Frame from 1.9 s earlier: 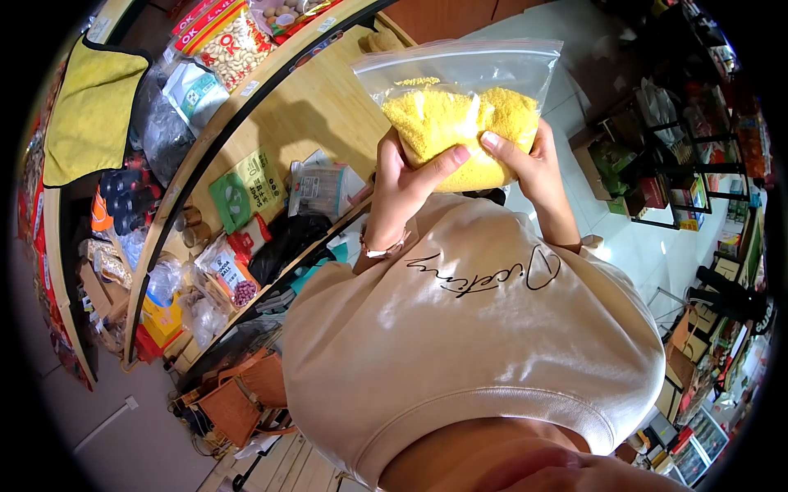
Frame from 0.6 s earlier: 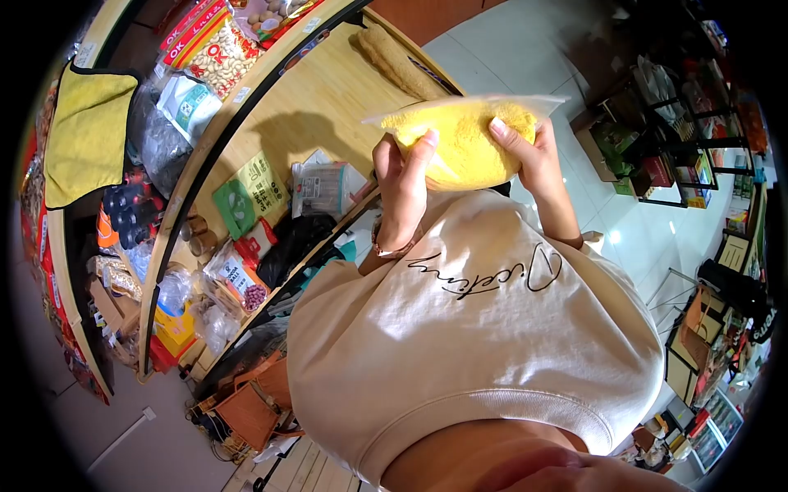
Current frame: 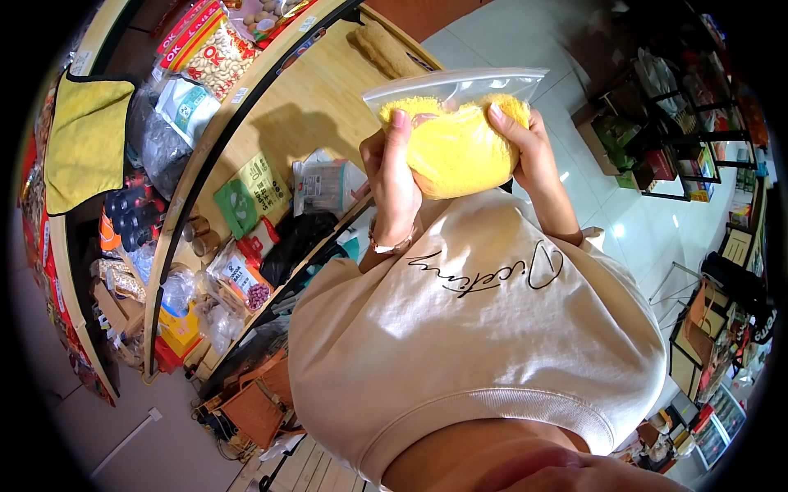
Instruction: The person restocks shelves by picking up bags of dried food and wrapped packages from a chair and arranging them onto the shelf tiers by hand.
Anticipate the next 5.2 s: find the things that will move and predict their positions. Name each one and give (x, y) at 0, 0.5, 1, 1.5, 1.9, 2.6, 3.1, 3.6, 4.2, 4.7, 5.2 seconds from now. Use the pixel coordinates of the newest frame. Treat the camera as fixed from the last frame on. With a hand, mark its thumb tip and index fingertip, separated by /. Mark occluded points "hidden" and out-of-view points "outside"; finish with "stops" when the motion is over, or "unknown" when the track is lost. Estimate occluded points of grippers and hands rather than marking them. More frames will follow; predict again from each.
clear zip bag of yellow millet: (457, 135) (463, 121) (464, 121) (483, 133) (471, 133) (511, 157) (496, 148) (492, 147) (496, 144) (491, 139) (488, 123)
left hand: (391, 112)/(422, 115) (450, 138)/(443, 108) (462, 147)/(453, 130) (469, 152)/(466, 134) (446, 132)/(448, 129) (484, 129)/(493, 126) (459, 122)/(487, 121) (468, 131)/(491, 139) (491, 156)/(491, 140) (486, 162)/(484, 135) (481, 135)/(478, 125)
right hand: (492, 107)/(473, 114) (514, 86)/(481, 93) (509, 112)/(487, 101) (512, 132)/(500, 121) (522, 101)/(488, 104) (514, 42)/(516, 84) (500, 54)/(495, 82) (476, 68)/(482, 92) (483, 38)/(496, 70) (525, 85)/(477, 78) (501, 146)/(496, 120)

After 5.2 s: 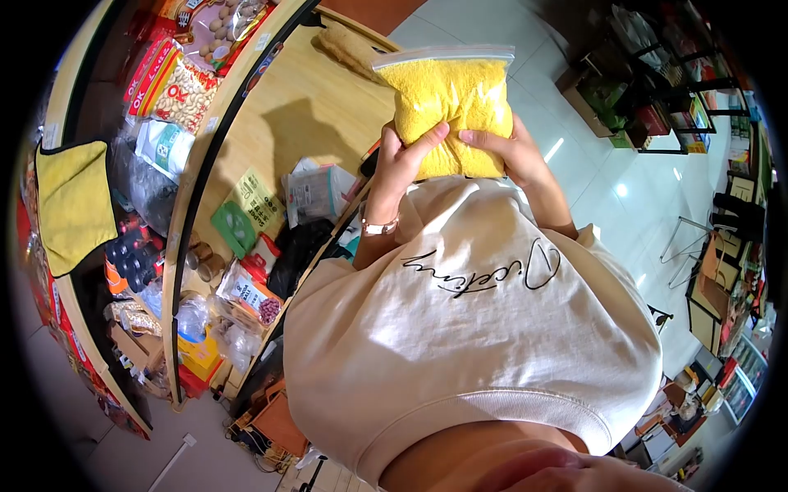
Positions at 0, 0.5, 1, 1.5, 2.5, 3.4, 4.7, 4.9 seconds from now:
clear zip bag of yellow millet: (451, 113) (542, 35) outside outside outside outside outside outside
left hand: (445, 127)/(441, 116) (517, 83)/(508, 67) (568, 16)/(555, 10) outside (284, 64)/(287, 58) (311, 30)/(315, 25) outside unknown
right hand: (466, 136)/(459, 108) (536, 106)/(535, 80) (587, 40)/(576, 35) outside unknown

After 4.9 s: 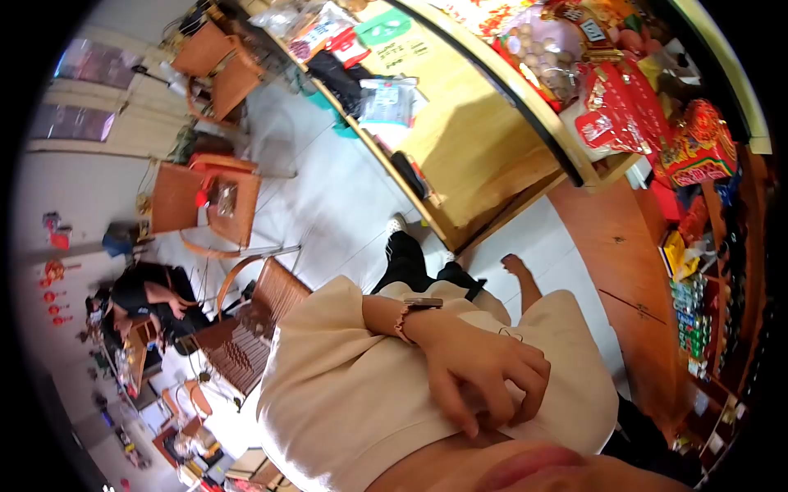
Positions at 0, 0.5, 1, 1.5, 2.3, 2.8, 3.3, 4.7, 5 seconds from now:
left hand: (469, 438)/(478, 420) (341, 469)/(363, 440) (236, 456)/(251, 430) (201, 414)/(215, 392) (178, 192)/(194, 197) (258, 267)/(265, 271) (221, 235)/(226, 234) (214, 203)/(215, 206) (215, 199)/(215, 204)
right hand: (497, 266)/(498, 265) (446, 271)/(450, 266) (379, 267)/(384, 265) (393, 254)/(398, 253) (333, 170)/(339, 175) (305, 178)/(312, 177) (223, 194)/(227, 193) (219, 189)/(221, 187) (213, 193)/(213, 191)

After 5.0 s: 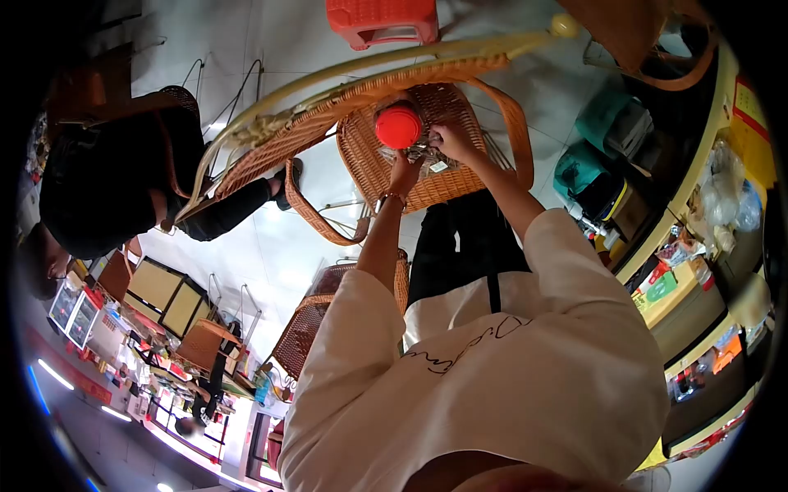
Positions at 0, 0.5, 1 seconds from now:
clear zip bag of brown dried food: (427, 153) (401, 227) (489, 350)
left hand: (421, 157)/(402, 142) (402, 225)/(401, 215) (479, 368)/(486, 343)
right hand: (431, 144)/(432, 137) (423, 282)/(424, 276) (523, 376)/(532, 344)

